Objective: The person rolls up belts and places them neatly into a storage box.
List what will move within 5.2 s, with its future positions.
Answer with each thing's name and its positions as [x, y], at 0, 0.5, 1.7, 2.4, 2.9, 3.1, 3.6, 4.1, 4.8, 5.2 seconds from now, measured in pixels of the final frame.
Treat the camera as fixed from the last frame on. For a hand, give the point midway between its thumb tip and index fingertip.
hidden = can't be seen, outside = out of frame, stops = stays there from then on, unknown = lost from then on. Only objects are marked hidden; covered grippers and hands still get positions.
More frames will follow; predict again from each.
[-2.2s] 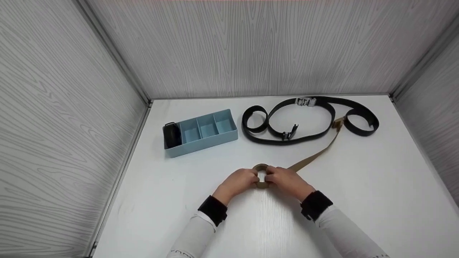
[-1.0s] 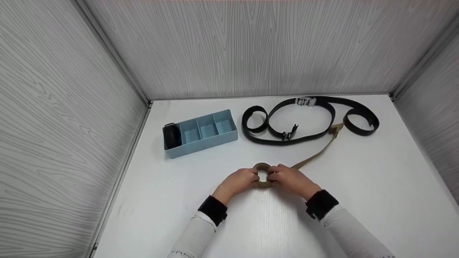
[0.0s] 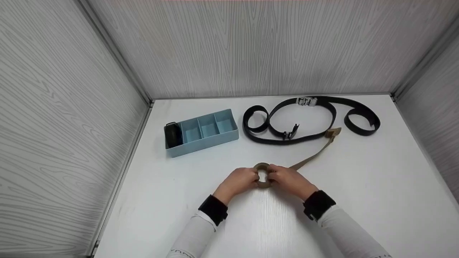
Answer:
tan canvas belt: [264, 166] [263, 167] [263, 167] [265, 182] [264, 183] [265, 183] [261, 166] stops
right hand: [266, 178] [265, 180] [265, 175] [313, 166] [323, 162] [311, 161] [265, 177] [266, 174] [267, 178] [266, 182]

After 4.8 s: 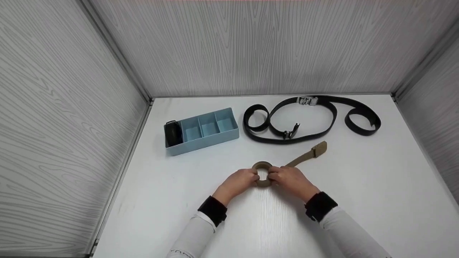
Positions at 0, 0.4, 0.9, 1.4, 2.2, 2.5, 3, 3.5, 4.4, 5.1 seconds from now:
tan canvas belt: [264, 165] [265, 166] [266, 166] [266, 165] [271, 169] [270, 173] [272, 179] [267, 168] stops
right hand: [267, 178] [267, 182] [266, 183] [268, 180] [275, 168] [284, 165] [272, 170] [269, 178] [268, 182] [268, 183]

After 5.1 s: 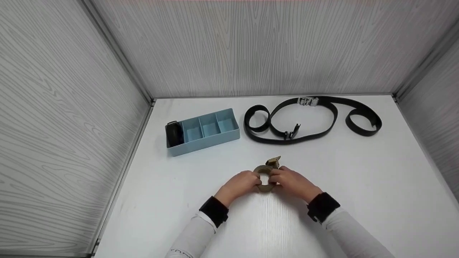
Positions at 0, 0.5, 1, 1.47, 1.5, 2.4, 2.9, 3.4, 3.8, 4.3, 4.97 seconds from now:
tan canvas belt: [266, 170] [264, 168] [266, 168] [265, 170] [265, 170] [270, 178] [259, 162] [219, 139] [193, 126] stops
left hand: [255, 185] [256, 181] [258, 174] [258, 168] [258, 168] [265, 173] [249, 158] [212, 136] [188, 122] [188, 121] [190, 127]
right hand: [268, 183] [267, 180] [267, 176] [266, 171] [266, 171] [270, 169] [280, 158] [294, 165] [299, 168] stops

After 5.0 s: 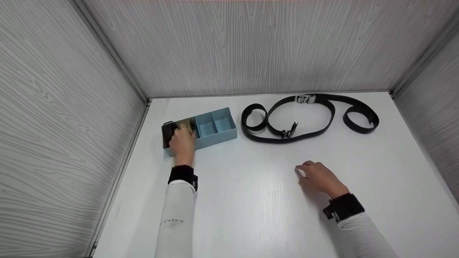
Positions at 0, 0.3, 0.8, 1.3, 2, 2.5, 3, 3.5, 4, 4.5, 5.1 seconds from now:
black belt with silver buckle: [286, 140] [286, 140] [286, 140] [286, 140] [286, 149] [284, 169] [285, 178] [303, 188] [310, 180] [302, 188] [289, 188]
left hand: [187, 127] [185, 127] [187, 127] [230, 144] [252, 168] [257, 166] [261, 169] [255, 168] [245, 167] [256, 174] [255, 176]
right hand: [295, 170] [296, 170] [296, 169] [295, 149] [294, 150] [290, 171] [291, 179] [321, 182] [335, 173] [303, 180] [292, 188]

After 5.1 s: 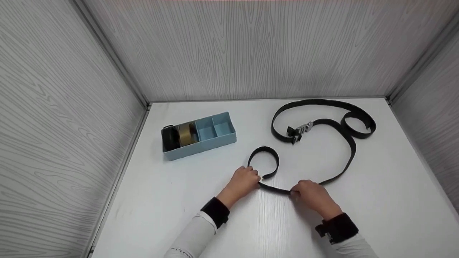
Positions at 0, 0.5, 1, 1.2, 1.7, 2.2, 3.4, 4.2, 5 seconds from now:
black belt with silver buckle: [288, 192] [300, 194] [306, 193] [306, 193] [300, 193] [299, 190] [310, 173] [291, 181] [316, 177]
left hand: [255, 180] [241, 173] [234, 168] [234, 157] [245, 160] [247, 167] [240, 175] [241, 179] [245, 179]
right hand: [291, 193] [303, 193] [309, 191] [308, 191] [305, 191] [301, 188] [313, 168] [293, 168] [259, 178]

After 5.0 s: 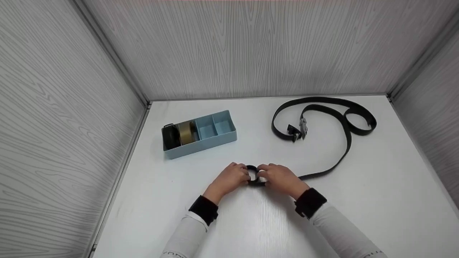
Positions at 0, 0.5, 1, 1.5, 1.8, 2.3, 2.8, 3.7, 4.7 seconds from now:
black belt with silver buckle: [317, 175] [310, 163] [307, 170] [306, 167] [307, 169] [304, 166] stops

